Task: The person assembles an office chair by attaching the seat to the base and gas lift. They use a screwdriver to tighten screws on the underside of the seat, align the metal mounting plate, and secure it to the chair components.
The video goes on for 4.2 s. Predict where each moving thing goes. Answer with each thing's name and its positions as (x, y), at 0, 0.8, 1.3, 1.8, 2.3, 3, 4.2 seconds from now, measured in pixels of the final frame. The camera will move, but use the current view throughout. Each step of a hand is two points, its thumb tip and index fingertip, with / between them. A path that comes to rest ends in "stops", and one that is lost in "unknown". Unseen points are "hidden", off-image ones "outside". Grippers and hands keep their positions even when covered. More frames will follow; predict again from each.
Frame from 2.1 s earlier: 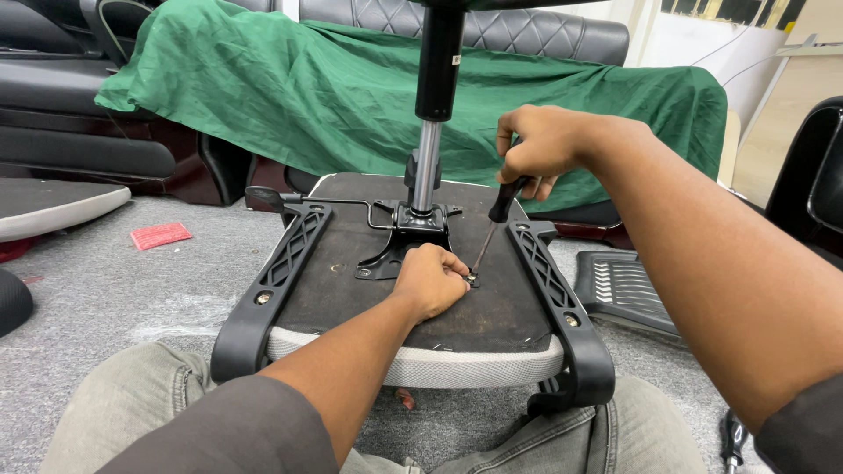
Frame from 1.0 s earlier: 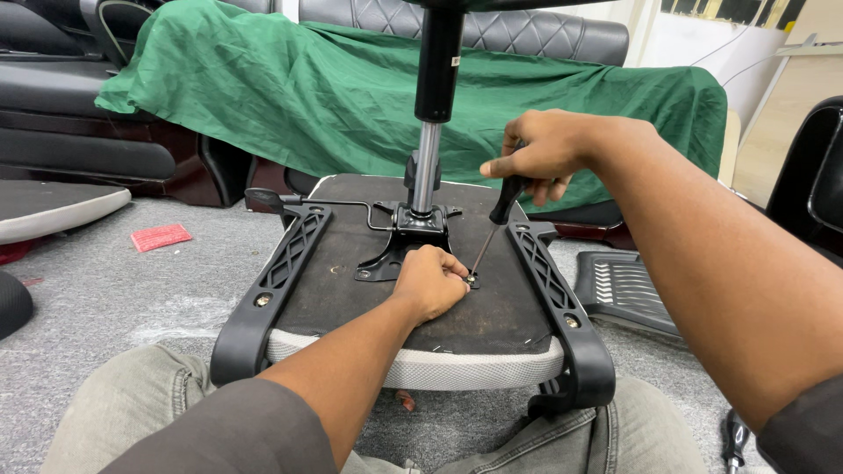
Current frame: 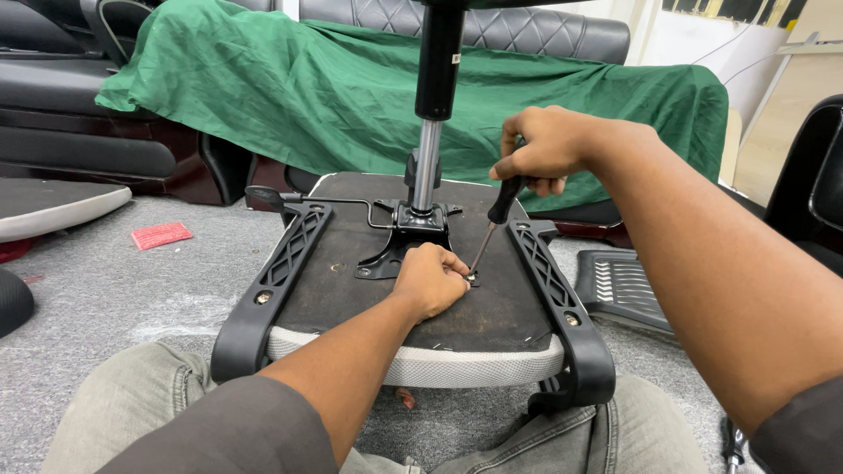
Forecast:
right hand: (498, 178)/(522, 168) (508, 181)/(520, 172) (501, 178)/(524, 179) (507, 174)/(538, 185) (507, 178)/(532, 175) (499, 172)/(527, 179) (502, 174)/(521, 175)

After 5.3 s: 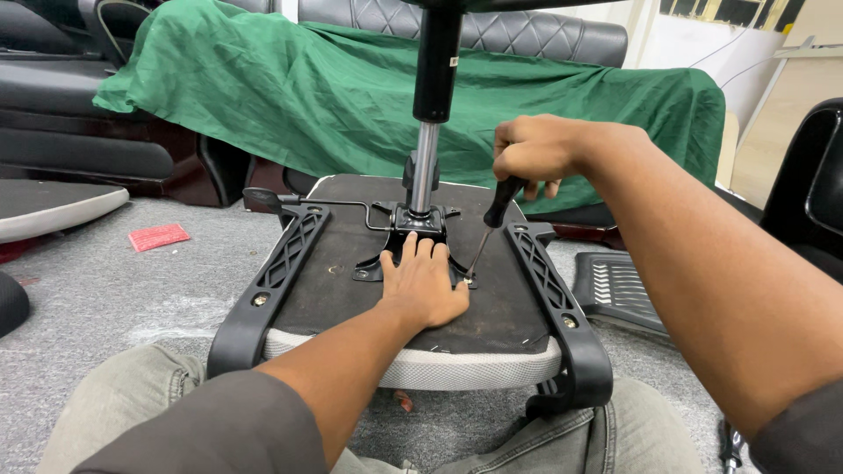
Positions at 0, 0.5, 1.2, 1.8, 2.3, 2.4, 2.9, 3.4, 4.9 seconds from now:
left hand: (461, 288)/(439, 256) (462, 288)/(439, 251) (462, 286)/(441, 249) (464, 288)/(441, 249) (463, 287)/(442, 249) (463, 287)/(440, 249) (478, 286)/(436, 248) stops
right hand: (502, 172)/(508, 175) (501, 179)/(503, 163) (493, 167)/(522, 178) (512, 177)/(518, 179) (510, 183)/(515, 174) (501, 176)/(521, 180) (512, 188)/(512, 178) (515, 187)/(516, 180) (494, 181)/(532, 184)

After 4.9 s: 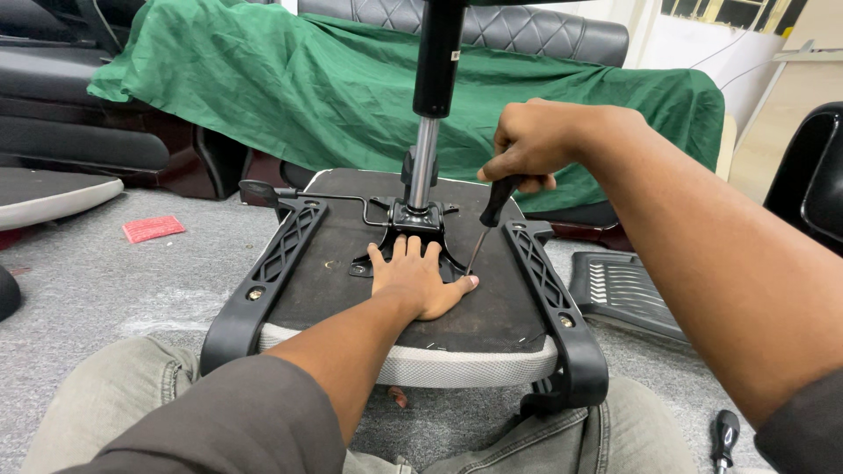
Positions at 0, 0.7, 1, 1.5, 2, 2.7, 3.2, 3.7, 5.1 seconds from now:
left hand: (475, 281)/(432, 245) (473, 282)/(431, 247) (474, 280)/(431, 245) (473, 281)/(431, 249) (477, 285)/(393, 235) (470, 286)/(389, 243) (470, 292)/(397, 261) (466, 292)/(393, 254) (443, 275)/(393, 252)
right hand: (491, 182)/(528, 186) (490, 173)/(529, 191) (501, 186)/(511, 183) (493, 187)/(517, 191) (501, 200)/(512, 191) (500, 198)/(510, 195) (501, 192)/(506, 194) (501, 193)/(508, 194) (497, 196)/(487, 171)

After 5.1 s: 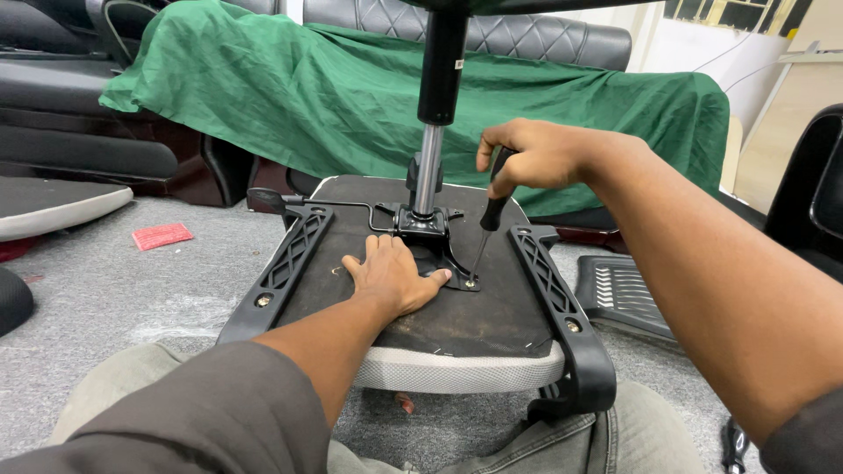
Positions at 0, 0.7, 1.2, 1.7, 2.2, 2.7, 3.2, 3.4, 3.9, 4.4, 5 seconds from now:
black-handled screwdriver: (491, 215) (488, 214) (486, 213) (485, 213) (482, 217) (486, 215) (488, 215) (488, 214) (528, 206) (516, 251) (498, 275)
left hand: (448, 277)/(397, 254) (450, 280)/(398, 256) (465, 293)/(398, 258) (466, 294)/(397, 259) (371, 282)/(370, 236) (378, 282)/(363, 221) (377, 282)/(365, 231) (376, 282)/(369, 238) (378, 282)/(374, 251) stops
right hand: (499, 197)/(489, 173) (491, 195)/(484, 169) (487, 192)/(484, 172) (488, 190)/(485, 170) (488, 192)/(486, 171) (492, 191)/(488, 168) (493, 192)/(491, 169) (494, 189)/(493, 167) (545, 157)/(555, 157) (536, 249)/(553, 246) (498, 294)/(519, 276)

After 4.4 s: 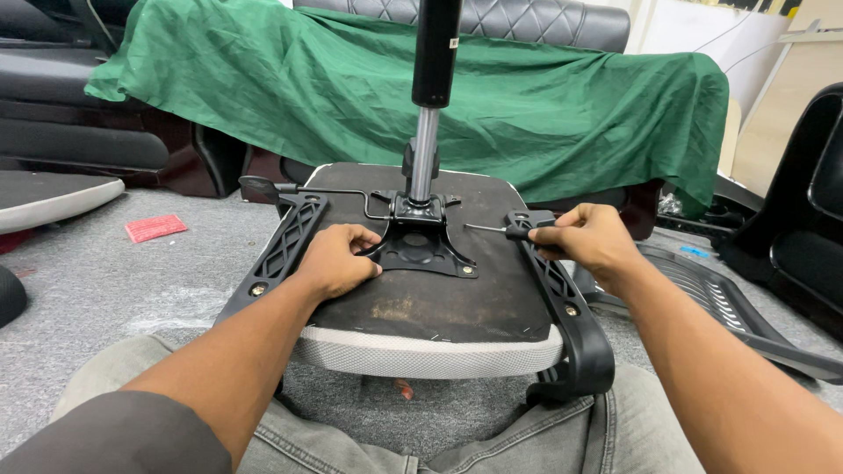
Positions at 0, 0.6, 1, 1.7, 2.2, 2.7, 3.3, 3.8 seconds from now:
black-handled screwdriver: (516, 233) (497, 258) (499, 259) (499, 257) (520, 253) stops
small dark screw: hidden hidden hidden hidden (566, 258) (658, 279) (738, 349) (717, 383)
left hand: (377, 271)/(376, 245) (380, 268)/(374, 241) (395, 275)/(383, 245) (403, 278)/(393, 247) (470, 268)/(455, 243) (563, 271)/(544, 250) (612, 288)/(588, 271) (644, 313)/(630, 293)
right hand: (535, 233)/(553, 230) (498, 280)/(519, 262) (496, 282)/(519, 263) (499, 280)/(520, 258) (535, 259)/(555, 249) (628, 275)/(642, 269) (705, 350)/(716, 342) (700, 393)/(703, 379)

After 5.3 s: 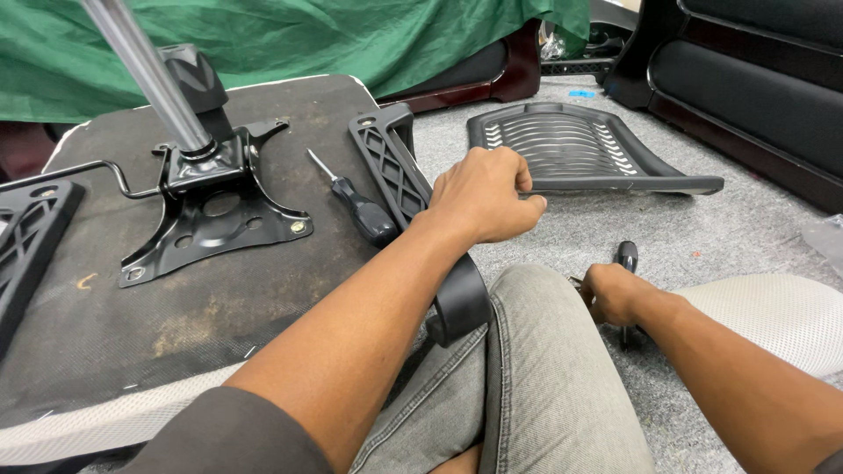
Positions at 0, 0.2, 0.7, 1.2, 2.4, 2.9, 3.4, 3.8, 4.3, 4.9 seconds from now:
small silver screw: hidden hidden (509, 180) (446, 169) (267, 206) (225, 227) (142, 239) (153, 244) stops
left hand: (535, 208)/(520, 195) (535, 203)/(525, 193) (513, 187)/(503, 181) (456, 177)/(442, 166) (291, 230)/(267, 190) (228, 230)/(233, 221) (140, 238)/(131, 238) (152, 243)/(140, 244) stops
right hand: (591, 320)/(587, 306) (586, 319)/(586, 306) (584, 292)/(584, 285) (529, 223)/(532, 219) (288, 183)/(304, 178) (235, 223)/(249, 230) (290, 243)/(299, 230) (294, 241)/(303, 224) stops

